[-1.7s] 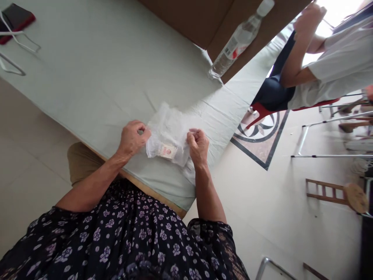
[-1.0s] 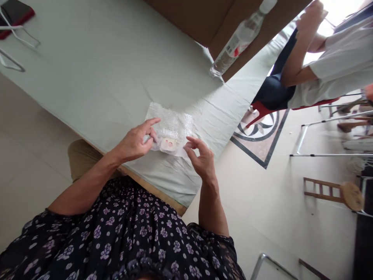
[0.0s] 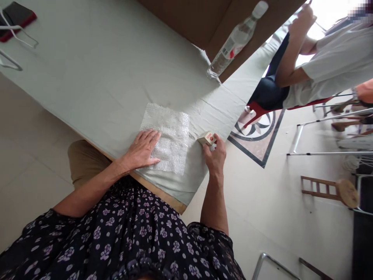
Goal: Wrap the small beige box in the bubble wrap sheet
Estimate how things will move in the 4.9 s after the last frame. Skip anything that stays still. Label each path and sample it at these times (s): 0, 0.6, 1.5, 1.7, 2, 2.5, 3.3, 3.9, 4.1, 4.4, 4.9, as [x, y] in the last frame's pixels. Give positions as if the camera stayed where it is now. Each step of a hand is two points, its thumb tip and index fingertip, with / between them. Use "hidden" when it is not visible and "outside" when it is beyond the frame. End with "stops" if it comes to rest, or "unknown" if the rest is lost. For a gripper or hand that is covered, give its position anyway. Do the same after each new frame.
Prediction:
small beige box: [207, 140] [207, 140] [183, 139] [167, 143] [165, 143] [165, 144] [165, 144] [168, 143] [168, 144] [168, 144] [165, 147]
bubble wrap sheet: [166, 138] [166, 138] [166, 138] [166, 138] [166, 138] [166, 138] [165, 133] [166, 129] [167, 128] [168, 130] [168, 132]
left hand: [158, 158]/[161, 134] [154, 156]/[156, 131] [156, 158]/[157, 134] [155, 158]/[156, 134] [155, 158]/[156, 135] [148, 168]/[154, 147] [152, 152]/[153, 154] [164, 144]/[163, 146] [165, 142]/[163, 146] stops
right hand: [205, 143]/[214, 134] [167, 154]/[173, 138] [184, 145]/[189, 133] [169, 147]/[169, 135] [168, 149]/[166, 137] [170, 174]/[169, 159] [169, 163]/[169, 160] [174, 147]/[174, 150] [172, 145]/[172, 147] [173, 141]/[172, 145] [183, 141]/[180, 140]

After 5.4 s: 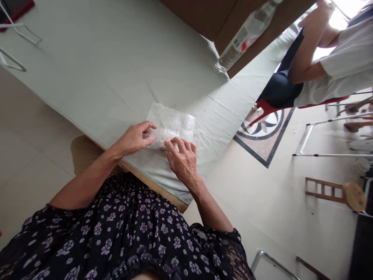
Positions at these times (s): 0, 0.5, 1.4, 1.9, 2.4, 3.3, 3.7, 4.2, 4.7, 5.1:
bubble wrap sheet: [170, 128] [169, 127] [178, 129] [179, 133] [179, 132] [173, 131] [173, 129] [175, 126] [173, 134] [170, 149]
left hand: [156, 137]/[158, 131] [149, 136]/[142, 127] [163, 139]/[166, 138] [167, 144]/[170, 142] [168, 144]/[169, 143] [167, 146]/[173, 135] [170, 145]/[172, 140] [170, 145]/[177, 139] [168, 143]/[167, 127] [165, 145]/[167, 142]
right hand: [167, 150]/[164, 141] [167, 146]/[162, 141] [167, 150]/[168, 147] [189, 151]/[195, 145] [181, 146]/[190, 132] [175, 147]/[176, 127] [186, 137]/[188, 125] [173, 125]/[178, 124] [175, 134]/[172, 138] [169, 156]/[166, 142]

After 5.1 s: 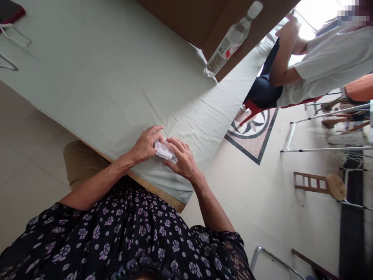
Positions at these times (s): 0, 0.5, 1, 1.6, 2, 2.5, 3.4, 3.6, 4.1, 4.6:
small beige box: [164, 151] [160, 144] [160, 144] [159, 151] [156, 144] [157, 143] [157, 141] [159, 135] stops
bubble wrap sheet: [166, 150] [162, 143] [161, 143] [161, 147] [157, 143] [157, 143] [160, 141] [160, 135] [157, 135] [157, 135]
left hand: [161, 147]/[163, 143] [162, 149]/[163, 139] [162, 150]/[165, 140] [159, 149]/[164, 142] [156, 137]/[157, 137] [156, 137]/[159, 137] [155, 145]/[159, 134] [156, 141]/[158, 126] [157, 143]/[156, 121] [158, 142]/[157, 122]
right hand: [165, 156]/[162, 144] [167, 140]/[171, 148] [160, 150]/[164, 145] [161, 131]/[161, 132] [159, 137]/[157, 140] [158, 150]/[154, 142] [156, 147]/[160, 125] [159, 143]/[163, 125] [166, 136]/[162, 135] [164, 127]/[161, 129]

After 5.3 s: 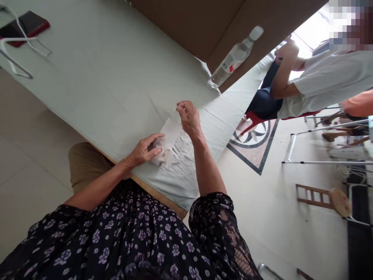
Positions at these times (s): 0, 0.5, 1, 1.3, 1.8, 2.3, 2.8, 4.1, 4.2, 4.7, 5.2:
small beige box: [165, 156] [165, 156] [165, 156] [165, 156] [169, 147] [166, 148] [206, 149] [207, 152] [203, 149] [167, 144] [166, 145]
bubble wrap sheet: [167, 143] [165, 142] [167, 142] [169, 137] [174, 134] [168, 144] stops
left hand: [161, 149]/[163, 135] [158, 145]/[160, 137] [147, 135]/[145, 138] [140, 131]/[139, 126] [164, 140]/[162, 131] [150, 151]/[152, 145] [146, 160]/[151, 148] [156, 162]/[158, 147] [158, 160]/[160, 145] [158, 161]/[158, 139] [159, 161]/[158, 139]
right hand: [179, 104]/[177, 110] [173, 142]/[172, 145] [186, 139]/[185, 143] [194, 140]/[195, 137] [172, 150]/[170, 147] [166, 158]/[167, 148] [202, 149]/[212, 142] [204, 152]/[211, 145] [200, 151]/[209, 142] [166, 149]/[167, 137] [166, 150]/[165, 138]

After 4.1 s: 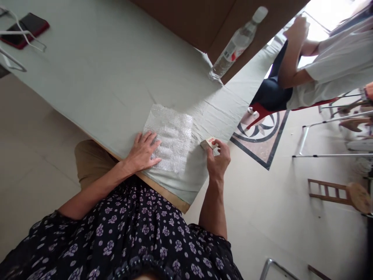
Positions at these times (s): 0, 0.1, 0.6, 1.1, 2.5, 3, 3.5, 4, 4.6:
small beige box: [209, 145] [205, 142] [168, 139] [167, 140] stops
bubble wrap sheet: [168, 138] [168, 138] [168, 138] [168, 138] [168, 133] [169, 126] [170, 127] [170, 128] [168, 126]
left hand: [158, 157]/[160, 142] [160, 155]/[161, 140] [160, 156]/[159, 135] [161, 156]/[159, 134] [157, 145]/[156, 148] [164, 143]/[160, 143] [165, 137]/[160, 140] [166, 137]/[160, 140] [155, 136]/[152, 137]
right hand: [207, 146]/[213, 138] [201, 145]/[211, 135] [168, 144]/[168, 131] [167, 144]/[166, 133] [165, 163]/[169, 153] [173, 140]/[174, 143] [171, 136]/[172, 141] [179, 140]/[181, 134] [167, 146]/[162, 141]

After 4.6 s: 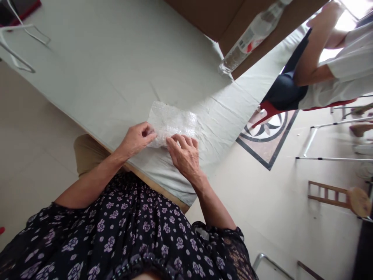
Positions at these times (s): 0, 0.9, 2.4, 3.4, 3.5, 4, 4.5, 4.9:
small beige box: [169, 141] hidden [173, 143] [173, 141] [173, 140] [171, 140] [169, 141] [169, 149]
bubble wrap sheet: [171, 125] [175, 122] [179, 129] [176, 127] [176, 127] [176, 126] [174, 137] [170, 150]
left hand: [157, 135]/[154, 135] [157, 134]/[153, 136] [168, 143]/[170, 142] [171, 143]/[174, 131] [171, 143]/[175, 128] [171, 144]/[177, 135] [170, 144]/[168, 123] [164, 150]/[168, 142]
right hand: [169, 146]/[164, 140] [164, 145]/[165, 140] [180, 141]/[193, 126] [185, 137]/[192, 123] [184, 134]/[193, 123] [173, 123]/[179, 120] [176, 136]/[172, 136] [173, 155]/[168, 143]

